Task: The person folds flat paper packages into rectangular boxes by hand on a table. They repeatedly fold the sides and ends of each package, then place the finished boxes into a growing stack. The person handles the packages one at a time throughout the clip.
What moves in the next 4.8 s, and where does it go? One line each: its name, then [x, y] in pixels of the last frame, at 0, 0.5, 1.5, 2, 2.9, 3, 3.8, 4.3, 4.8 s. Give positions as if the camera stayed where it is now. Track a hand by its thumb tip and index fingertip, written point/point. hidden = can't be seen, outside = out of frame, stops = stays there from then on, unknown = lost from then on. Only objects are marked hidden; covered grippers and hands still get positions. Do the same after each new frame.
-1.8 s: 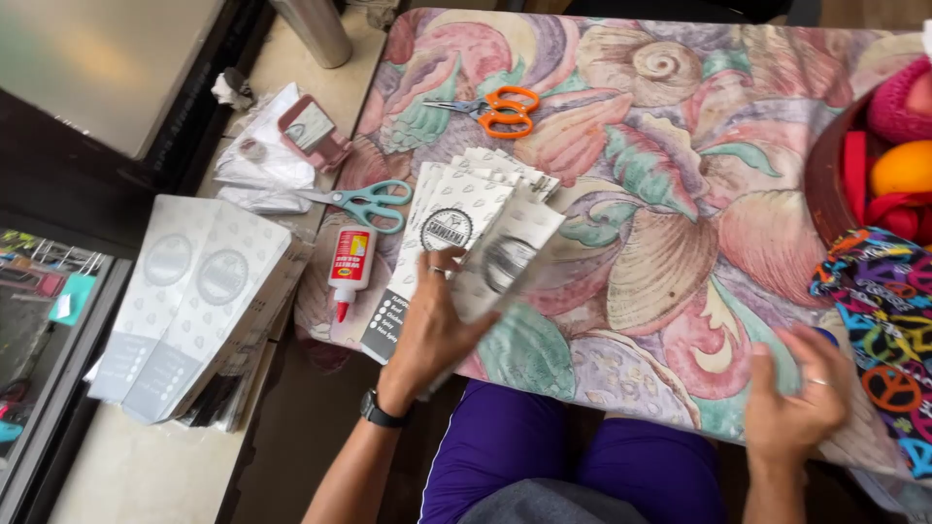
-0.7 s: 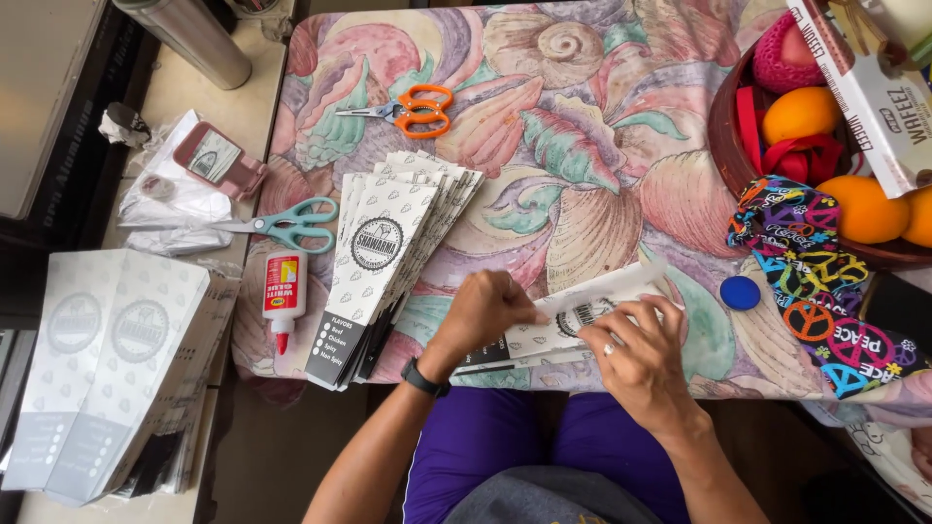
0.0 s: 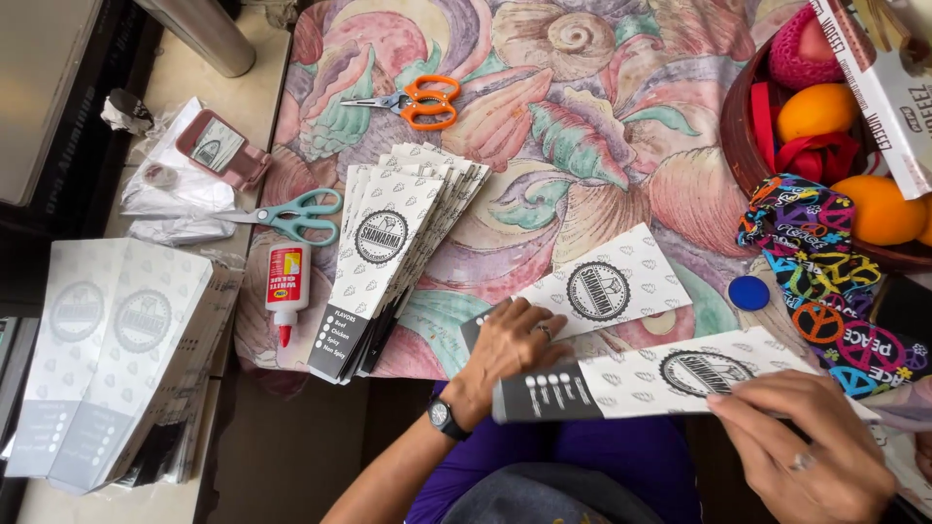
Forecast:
bunch of folded shawarma wrappers: [663, 378] [609, 350] [590, 352] [704, 444] [601, 372] [598, 365] [711, 437] [637, 337] [607, 354]
left hand: [574, 344]/[560, 320] [552, 364]/[547, 326] [564, 339]/[550, 335] [529, 270]/[520, 277] [580, 359]/[573, 358] [582, 360]/[572, 358] [542, 281]/[534, 288] [590, 373]/[582, 359] [584, 356]/[575, 354]
right hand: [717, 389]/[710, 401] [637, 339]/[630, 345] [607, 339]/[618, 349] [738, 465]/[735, 478] [622, 350]/[609, 345] [617, 352]/[608, 344] [730, 467]/[727, 467] [644, 344]/[634, 361] [614, 347]/[614, 338]

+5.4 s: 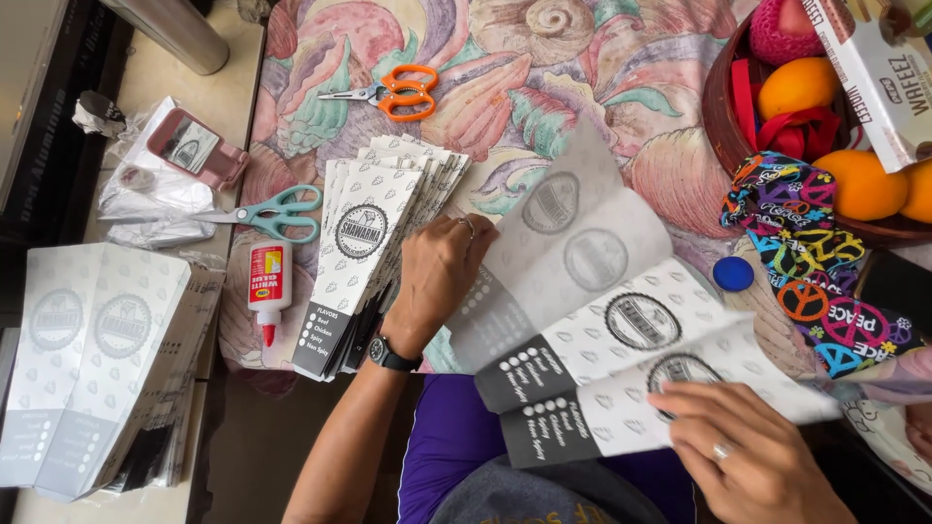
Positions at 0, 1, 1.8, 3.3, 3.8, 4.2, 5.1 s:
bunch of folded shawarma wrappers: [648, 378] [588, 370] [699, 411] [539, 284] [525, 289] [559, 295] [559, 295]
bunch of folded shawarma wrappers: [352, 256] [352, 256] [352, 256] [352, 256] [352, 256] [352, 256] [575, 341]
white shawarma paper wrapper: [550, 255] [557, 273] hidden hidden hidden hidden hidden
left hand: [492, 229]/[480, 236] [565, 351]/[557, 350] [514, 254]/[505, 259] [498, 328]/[513, 250] [540, 319]/[536, 265] [399, 278]/[359, 249] [551, 314]/[543, 307]
right hand: [675, 427]/[673, 437] [605, 342]/[597, 336] [726, 448]/[716, 450] [604, 337]/[564, 246] [581, 308]/[579, 250] [629, 313]/[644, 240] [592, 323]/[599, 311]

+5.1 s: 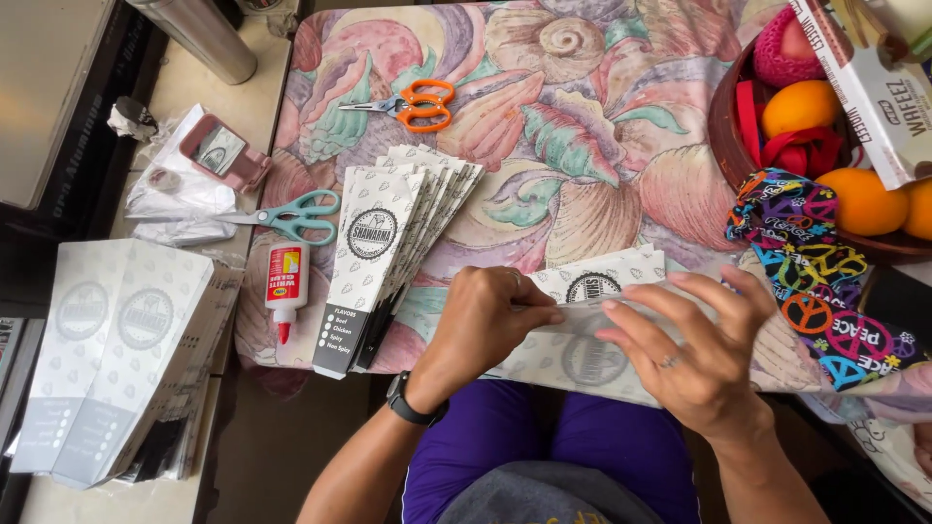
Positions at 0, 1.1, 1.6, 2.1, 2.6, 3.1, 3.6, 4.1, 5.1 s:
bunch of folded shawarma wrappers: [582, 338] [615, 488] [598, 376] [599, 361] [613, 393] [598, 466] [597, 370] [597, 372] [594, 403]
white shawarma paper wrapper: hidden hidden hidden hidden [602, 305] [591, 282] [579, 291] [579, 291] hidden
left hand: [559, 315]/[551, 308] [572, 273]/[566, 273] [581, 375]/[577, 372] [583, 369]/[575, 365] [560, 282]/[559, 292] [559, 284]/[554, 293] [580, 366]/[574, 363] [580, 374]/[561, 361] [555, 405]/[549, 406]
right hand: [599, 321]/[606, 309] [650, 475]/[657, 493] [614, 372]/[628, 377] [612, 365]/[606, 347] [633, 403]/[639, 416] [650, 447]/[645, 478] [614, 368]/[620, 363] [608, 372]/[620, 347] [580, 344]/[582, 308]

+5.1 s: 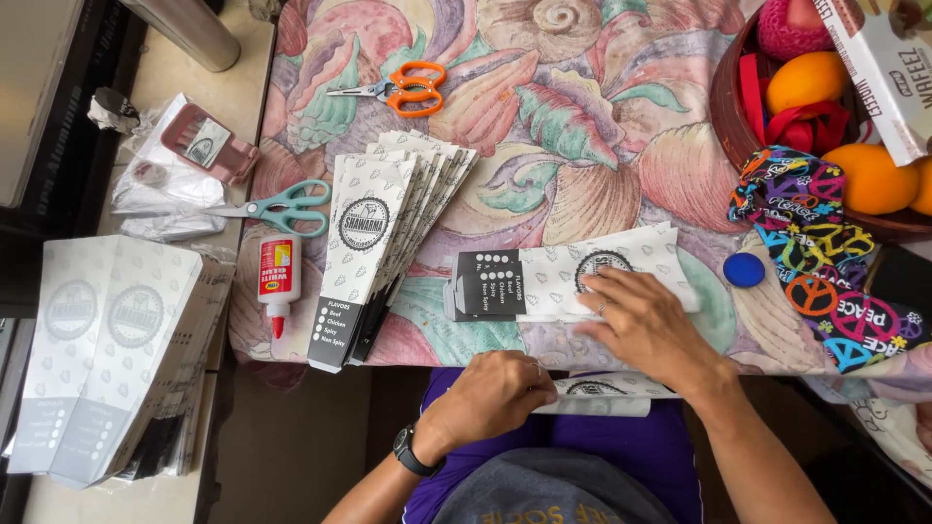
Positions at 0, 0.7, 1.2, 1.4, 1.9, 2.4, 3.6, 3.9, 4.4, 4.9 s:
bunch of folded shawarma wrappers: [594, 393] [580, 383] [595, 485] [601, 479] [590, 436] [593, 386] [629, 461] [605, 392] [598, 368] [599, 363]
white shawarma paper wrapper: hidden hidden [587, 284] [588, 290] [586, 261] [578, 274] hidden hidden hidden hidden
left hand: [554, 396]/[548, 397] [564, 390]/[556, 377] [551, 233]/[546, 234] [551, 250]/[544, 258] [547, 276]/[553, 278] [583, 399]/[572, 375] [547, 254]/[538, 263] [570, 304]/[553, 291] [577, 359]/[569, 359] [576, 356]/[564, 346]
right hand: [579, 334]/[581, 297] [592, 392]/[604, 373] [643, 522]/[640, 509] [650, 485]/[648, 489] [637, 440]/[628, 451] [614, 387]/[629, 391] [671, 458]/[645, 464] [646, 391]/[648, 409] [620, 367]/[631, 365] [618, 370]/[636, 376]

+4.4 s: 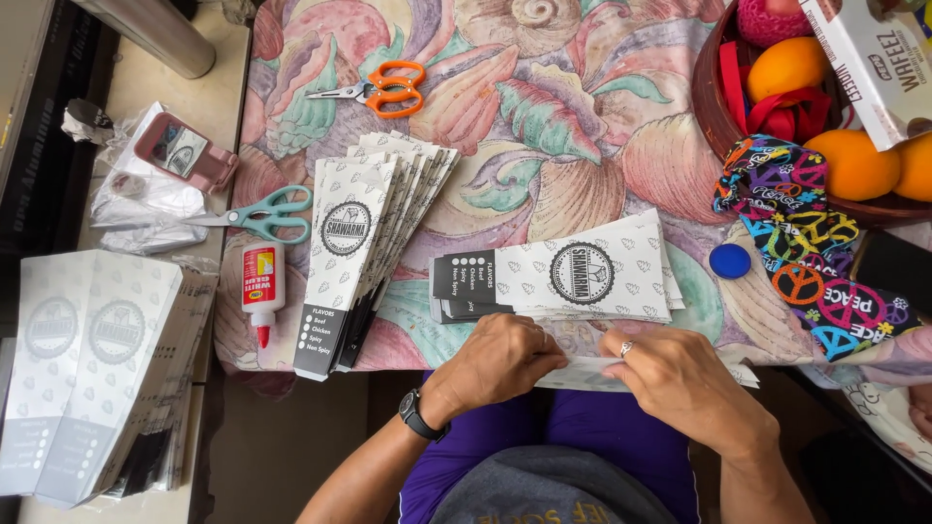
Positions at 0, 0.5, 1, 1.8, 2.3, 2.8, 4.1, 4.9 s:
bunch of folded shawarma wrappers: [585, 367] [586, 362] [610, 462] [584, 367] [585, 355] [611, 369] [584, 361] [636, 303]
white shawarma paper wrapper: hidden hidden [568, 227] [564, 275] [564, 275] [564, 275] hidden hidden
white shawarma paper wrapper: hidden hidden hidden hidden hidden [589, 316] [557, 269] hidden
left hand: [565, 358]/[557, 359] [563, 355]/[552, 346] [520, 240]/[510, 245] [565, 352]/[559, 351] [569, 359]/[557, 351] [542, 294]/[532, 293] [557, 359]/[547, 349] [524, 300]/[495, 323]
right hand: [607, 365]/[618, 363] [604, 368]/[622, 374] [659, 509]/[649, 498] [600, 359]/[620, 360] [602, 362]/[609, 340] [623, 388]/[634, 398] [597, 360]/[606, 343] [699, 268]/[672, 283]

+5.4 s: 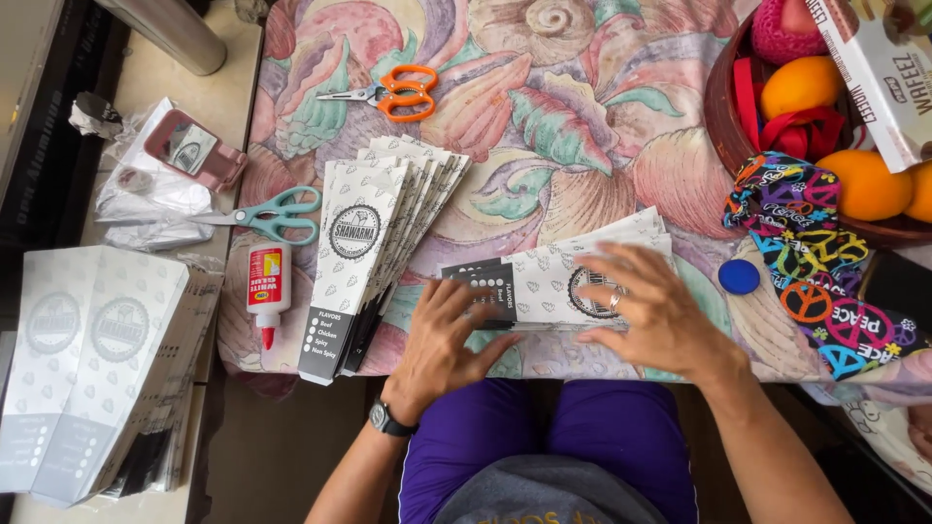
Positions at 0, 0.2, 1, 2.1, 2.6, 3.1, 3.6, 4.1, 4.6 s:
left hand: [522, 330]/[500, 317] [513, 347]/[516, 268] [541, 304]/[539, 254] [526, 330]/[527, 299] [523, 309]/[520, 303] [531, 324]/[532, 311] [543, 315]/[530, 309] [456, 284]/[450, 265] [355, 278]/[315, 249]
right hand: [580, 331]/[579, 293] [614, 351]/[569, 244] [563, 315]/[551, 257] [629, 333]/[629, 316] [535, 366]/[543, 326] [657, 357]/[660, 328] [567, 287]/[564, 255] [627, 307]/[650, 240] [651, 302]/[656, 241]

